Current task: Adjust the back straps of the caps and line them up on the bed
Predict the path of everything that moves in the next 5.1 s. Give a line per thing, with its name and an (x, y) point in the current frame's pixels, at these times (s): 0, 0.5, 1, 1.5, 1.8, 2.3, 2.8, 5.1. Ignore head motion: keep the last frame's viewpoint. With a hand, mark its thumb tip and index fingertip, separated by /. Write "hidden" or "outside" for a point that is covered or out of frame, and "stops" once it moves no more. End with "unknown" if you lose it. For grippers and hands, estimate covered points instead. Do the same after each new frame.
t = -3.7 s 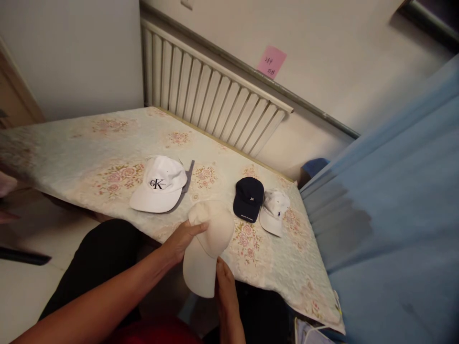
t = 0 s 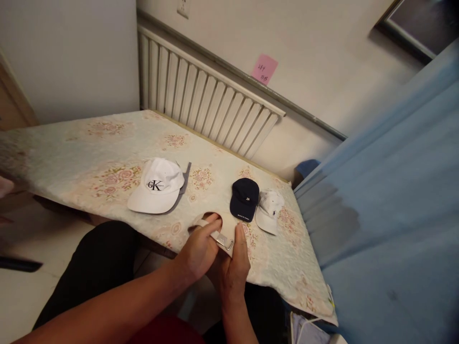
beige baseball cap: (224, 232) (223, 236) (220, 233) (228, 207) (221, 203) (221, 212) (226, 216) (207, 242)
left hand: (224, 220)/(225, 215) (218, 214)/(222, 214) (206, 213)/(213, 208) (224, 198)/(231, 193) (229, 200)/(233, 197) (240, 218)/(241, 209) (227, 210)/(232, 203) (191, 219)/(202, 225)
right hand: (226, 245)/(239, 228) (229, 246)/(236, 227) (236, 251)/(242, 231) (243, 235)/(249, 216) (236, 226)/(242, 211) (238, 231)/(253, 219) (240, 239)/(238, 222) (227, 270)/(220, 248)

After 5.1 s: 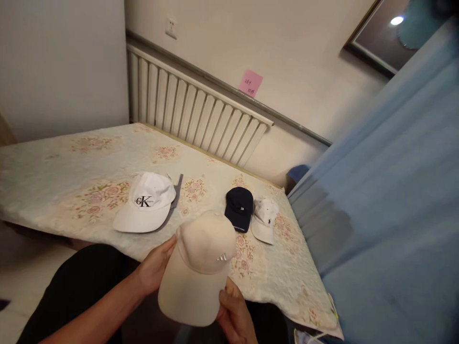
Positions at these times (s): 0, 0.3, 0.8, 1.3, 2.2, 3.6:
beige baseball cap: (199, 263) (197, 263) (201, 235) (212, 191) (212, 196) (209, 199)
left hand: (183, 237)/(196, 242) (183, 247)/(189, 240) (187, 222)/(187, 214) unknown
right hand: (223, 292)/(215, 267) (219, 292)/(212, 270) (217, 256)/(215, 244) (218, 206)/(218, 204) (220, 213)/(219, 213) (218, 240)/(216, 236)

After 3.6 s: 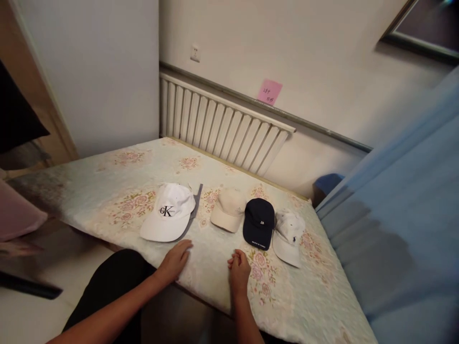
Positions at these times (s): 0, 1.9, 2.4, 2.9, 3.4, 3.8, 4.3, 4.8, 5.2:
white CK logo cap: (169, 212) hidden (169, 214) (169, 205) (178, 192) (211, 229) (220, 268) (216, 280) (217, 261)
right hand: (236, 255)/(234, 250) (237, 262)/(234, 259) (237, 263)/(234, 259) (237, 262)/(234, 259) (236, 261)/(235, 259) (237, 257)/(230, 250) (242, 277)/(236, 263) (242, 287)/(235, 274) (237, 296)/(226, 287)

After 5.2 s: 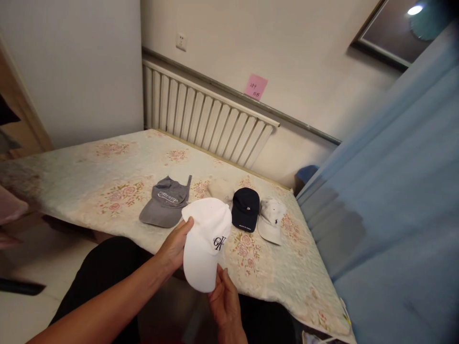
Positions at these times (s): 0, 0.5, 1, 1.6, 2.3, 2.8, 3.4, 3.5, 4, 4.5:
white CK logo cap: (207, 239) (214, 240) (216, 232) (221, 232) (230, 246) (232, 241) (231, 240) (231, 239) stops
left hand: (198, 219)/(200, 213) (208, 225)/(211, 213) (212, 223)/(212, 208) (219, 235)/(220, 218) (224, 241)/(230, 231) (210, 255)/(214, 255) (185, 233)/(185, 227) (185, 232)/(187, 229) (205, 239)/(209, 239) (223, 249)/(217, 252)
right hand: (224, 266)/(215, 261) (219, 269)/(217, 263) (249, 267)/(241, 257) (237, 261)/(234, 247) (238, 253)/(241, 239) (244, 244)/(245, 233) (248, 240)/(249, 232) (249, 240)/(249, 232) (243, 237)/(245, 228) (237, 239)/(238, 228)

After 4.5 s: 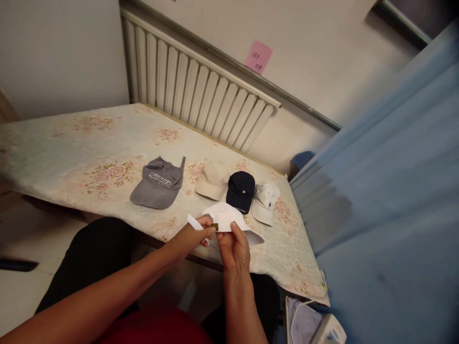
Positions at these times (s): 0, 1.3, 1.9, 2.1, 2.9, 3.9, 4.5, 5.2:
white CK logo cap: (226, 218) (224, 219) (225, 219) (225, 219) (221, 222) (217, 227) (216, 230) (216, 233)
left hand: (218, 230)/(212, 233) (215, 231)/(209, 234) (214, 234)/(214, 234) (215, 233)/(215, 232) (213, 236)/(211, 232) (213, 235)/(207, 233) (210, 231)/(208, 227) (208, 239)/(203, 247)
right hand: (232, 221)/(234, 210) (218, 228)/(219, 227) (220, 228)/(219, 231) (220, 228)/(219, 230) (219, 227)/(220, 225) (216, 228)/(220, 229) (219, 229)/(222, 228) (222, 230)/(229, 230)

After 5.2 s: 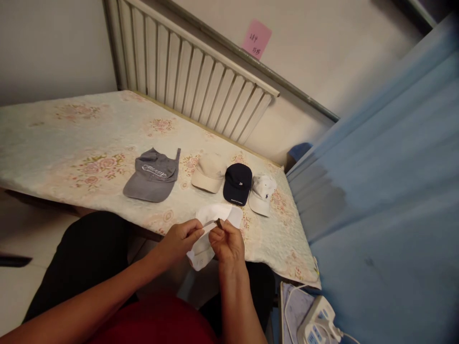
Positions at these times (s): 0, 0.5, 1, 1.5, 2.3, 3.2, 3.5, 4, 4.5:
white CK logo cap: (212, 226) (210, 225) (213, 222) (215, 221) (223, 214) (220, 212) stops
left hand: (205, 231)/(200, 240) (203, 226)/(199, 236) (205, 231)/(207, 239) (207, 214)/(205, 224) (217, 209)/(215, 219) (217, 218)/(210, 224) (216, 218)/(209, 226) (216, 216)/(217, 225) (217, 214)/(220, 222)
right hand: (219, 222)/(226, 222) (216, 224)/(223, 222) (218, 221)/(222, 218) (223, 217)/(224, 208) (230, 213)/(230, 208) stops

